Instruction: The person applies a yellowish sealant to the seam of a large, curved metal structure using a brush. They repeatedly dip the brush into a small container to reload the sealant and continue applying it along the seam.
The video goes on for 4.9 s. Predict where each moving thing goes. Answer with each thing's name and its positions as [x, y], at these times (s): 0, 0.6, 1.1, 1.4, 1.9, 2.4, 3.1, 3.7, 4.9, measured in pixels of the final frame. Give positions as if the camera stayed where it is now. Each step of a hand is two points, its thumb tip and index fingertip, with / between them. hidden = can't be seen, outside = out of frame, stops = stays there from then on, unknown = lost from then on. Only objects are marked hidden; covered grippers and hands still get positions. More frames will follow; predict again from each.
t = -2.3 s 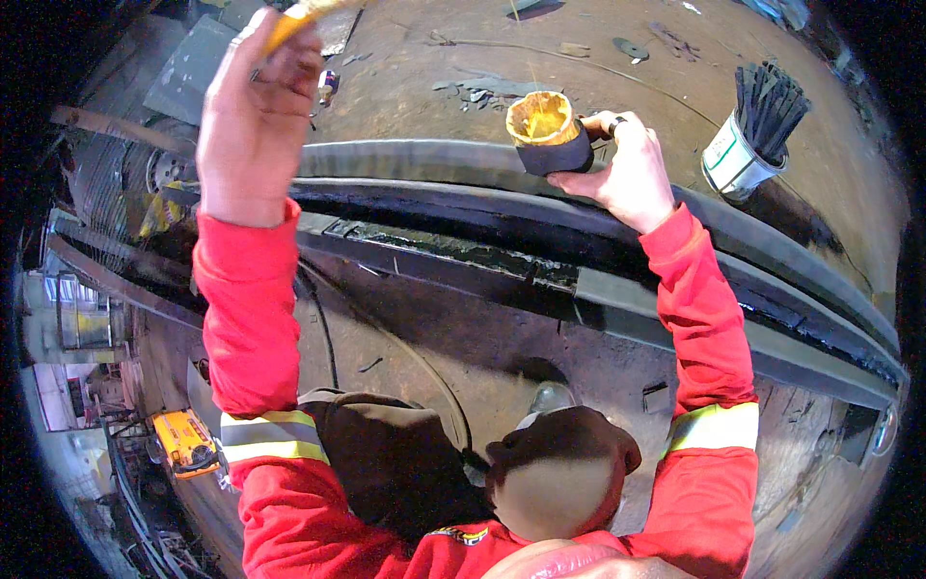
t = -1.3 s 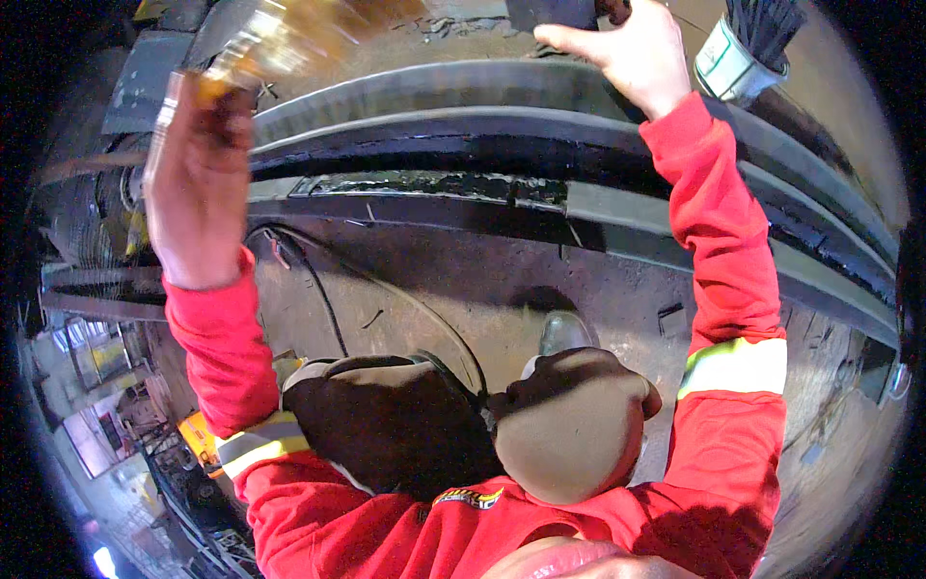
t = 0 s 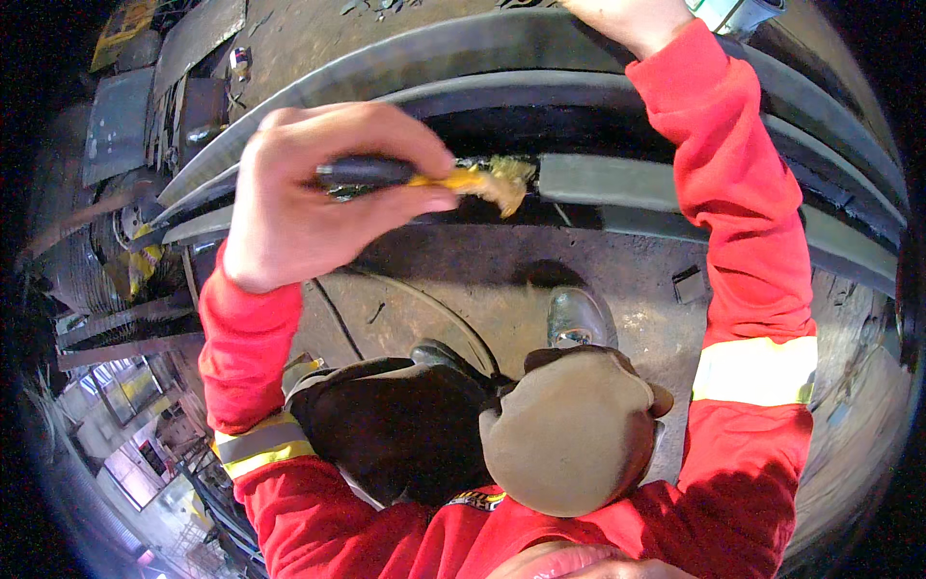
yellow-handled paintbrush: [441, 178] [444, 149] [394, 140] [356, 157] [404, 153] [405, 138] [455, 207] [397, 237] [323, 214]
left hand: [439, 190]/[432, 160] [424, 158]/[420, 141] [378, 139]/[341, 133] [350, 138]/[331, 147] [384, 134]/[358, 146] [407, 105]/[369, 130] [421, 205]/[390, 227] [389, 267]/[358, 281] [297, 222]/[271, 236]

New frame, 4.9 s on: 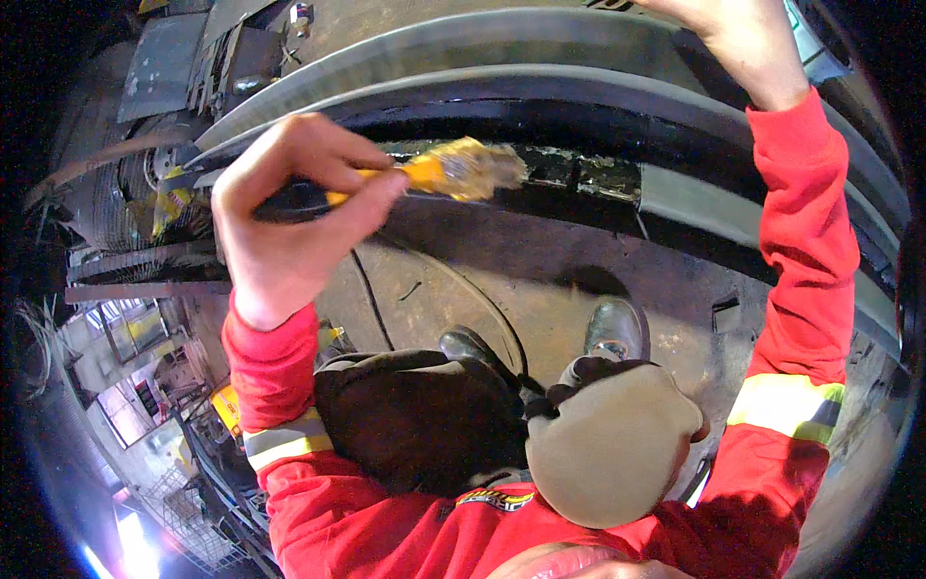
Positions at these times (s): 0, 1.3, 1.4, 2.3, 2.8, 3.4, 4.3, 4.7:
yellow-handled paintbrush: [414, 174] [338, 120] [358, 138] [211, 140] outside [454, 20] [254, 25] [262, 15]
small sealant container with dark holder: hidden outside outside outside outside [566, 7] outside outside
left hand: [380, 176]/[349, 187] [337, 102]/[303, 108] [336, 111]/[308, 115] [202, 247]/[92, 267] [459, 101]/[450, 51] [466, 39]/[423, 1] [197, 46]/[185, 43] [187, 59]/[199, 46]
right hand: outside outside outside [625, 31]/outside [611, 51]/outside [596, 47]/outside [587, 40]/outside [580, 46]/outside

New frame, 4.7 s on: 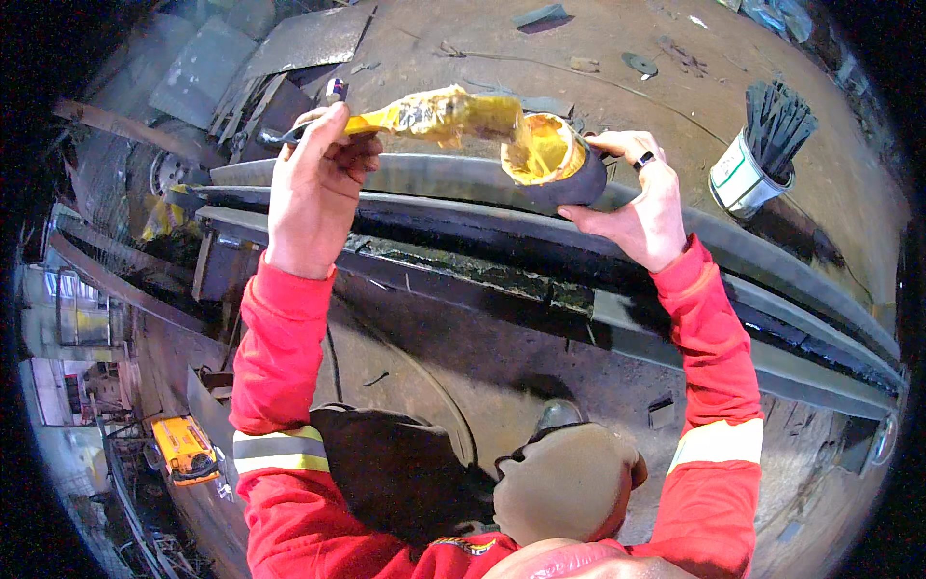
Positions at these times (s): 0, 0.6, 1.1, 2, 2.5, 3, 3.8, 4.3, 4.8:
yellow-handled paintbrush: [394, 117] [356, 45] [408, 105] [411, 92] [155, 192] [300, 234] [318, 218] [313, 252] [315, 290]
small sealant container with dark holder: [554, 162] [545, 172] [565, 140] [591, 141] [636, 113] [642, 121] [647, 134] stops
left hand: [329, 114]/[339, 109] [292, 76]/[320, 70] [350, 104]/[362, 109] [348, 98]/[363, 99] [143, 223]/[156, 203] [280, 234]/[270, 228] [314, 221]/[306, 216] [299, 249]/[288, 248] [311, 303]/[296, 309]
right hand: [573, 205]/[590, 143] [562, 217]/[576, 157] [569, 190]/[599, 137] [601, 185]/[592, 146] [645, 145]/[646, 127] [655, 153]/[651, 139] [670, 178]/[667, 151] stops

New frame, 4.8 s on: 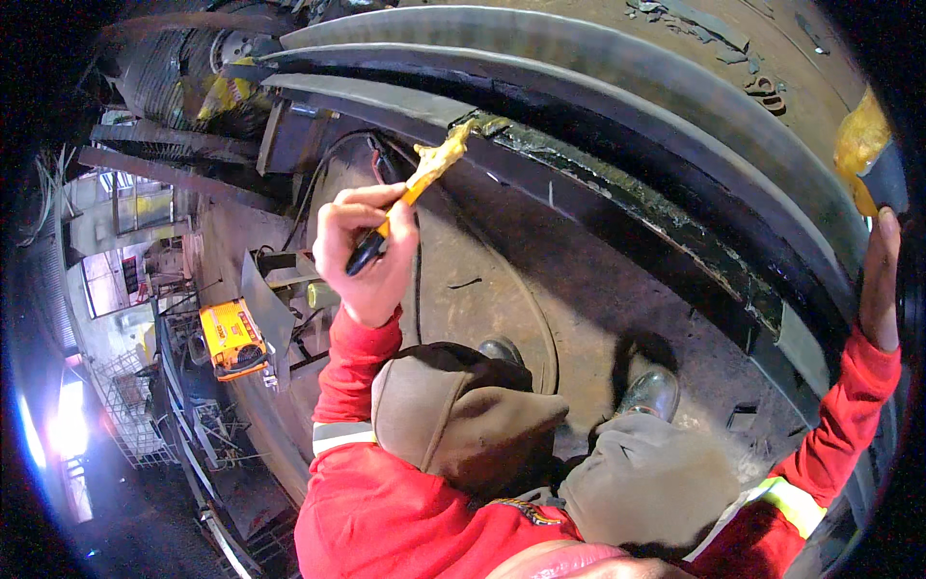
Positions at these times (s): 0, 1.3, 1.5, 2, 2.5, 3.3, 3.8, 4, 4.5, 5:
yellow-handled paintbrush: [417, 188] [463, 227] [456, 189] [560, 153] [459, 165] [519, 215] [578, 284] [593, 278] [634, 347] [659, 346]
small sealant container with dark holder: [871, 151] [866, 148] [867, 138] [860, 137] [857, 135] hidden [866, 136] [853, 129] [848, 156] hidden
left hand: [408, 206]/[384, 215] [437, 236]/[413, 249] [440, 204]/[419, 213] [579, 117]/[548, 108] [447, 155]/[421, 171] [499, 225]/[461, 223] [572, 303]/[537, 312] [576, 286]/[537, 290] [620, 349]/[587, 368] [652, 367]/[632, 389]
right hand: [880, 220]/[879, 182] [882, 206]/[878, 164] [883, 204]/[876, 161] [868, 199]/[862, 156] [868, 189]/[864, 149] unknown

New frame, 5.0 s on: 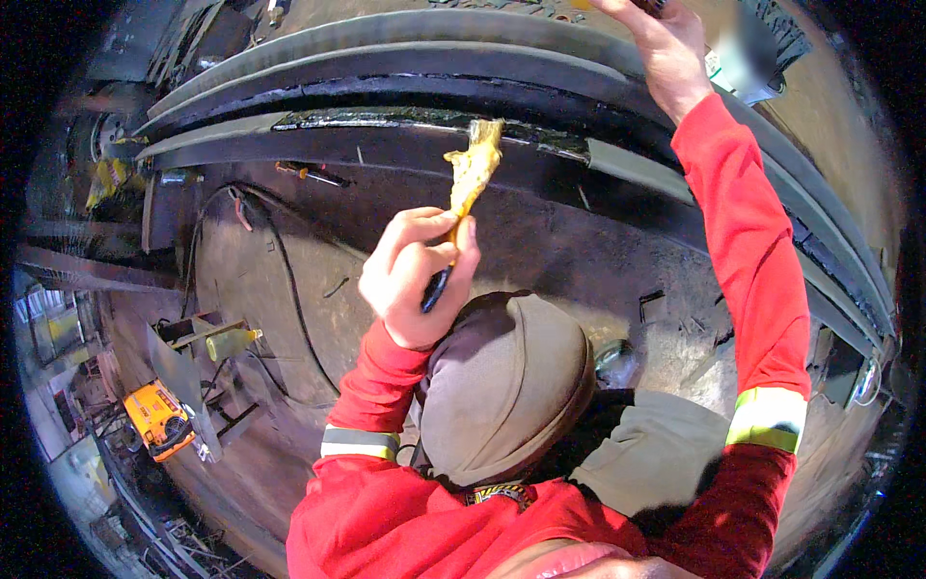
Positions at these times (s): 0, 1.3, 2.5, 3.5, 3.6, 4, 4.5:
yellow-handled paintbrush: [462, 206] [193, 189] [210, 73] [207, 39] [207, 35] [238, 31] [423, 179]
small sealant container with dark holder: hidden [778, 211] [817, 181] [760, 27] [721, 20] [624, 93] [632, 109]
left hand: [472, 233]/[453, 251] [211, 226]/[207, 207] [221, 102]/[221, 93] [217, 30]/[208, 30] [187, 70]/[185, 63] unknown
right hand: outside [735, 201]/[773, 209] [789, 164]/[812, 185] [726, 43]/[751, 38] [695, 51]/[738, 35] [619, 121]/[673, 58] [603, 134]/[682, 71]

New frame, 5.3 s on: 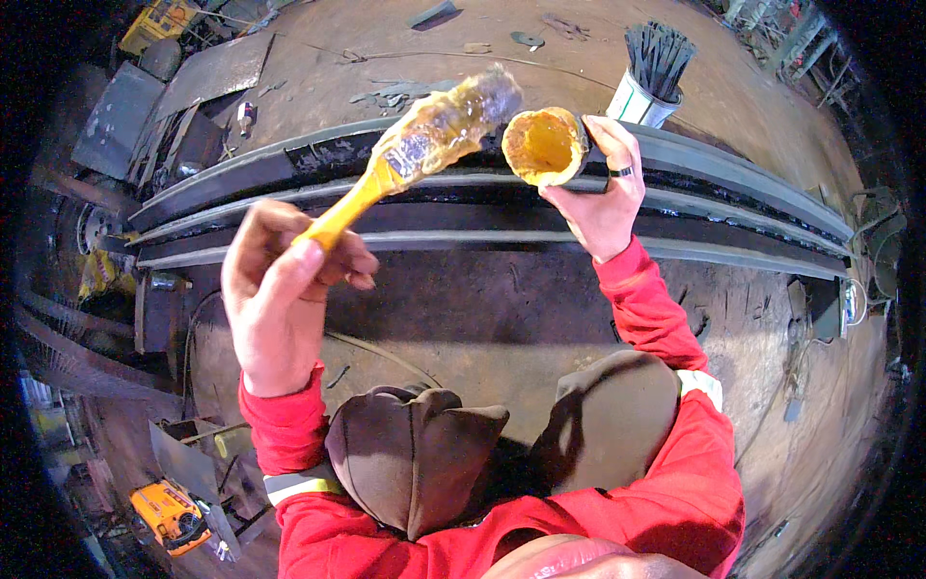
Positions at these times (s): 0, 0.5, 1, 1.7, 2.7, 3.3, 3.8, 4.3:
yellow-handled paintbrush: [369, 188] [408, 189] [447, 188] hidden [391, 184] [280, 24] [334, 51] [331, 233]
small sealant container with dark holder: [553, 149] [540, 147] [544, 158] [535, 155] [500, 164] [509, 153] [511, 135] [586, 113]
left hand: [306, 240]/[307, 228] [390, 229]/[388, 202] [407, 224]/[418, 182] [491, 200]/[489, 179] [377, 206]/[379, 191] [250, 55]/[270, 35] [303, 86]/[309, 80] [316, 253]/[315, 241]
right hand: [544, 178]/[582, 120] [540, 178]/[577, 126] [536, 187]/[572, 131] [523, 200]/[540, 142] [505, 200]/[529, 150] [501, 193]/[534, 147] [507, 174]/[540, 136] [568, 141]/[595, 117]

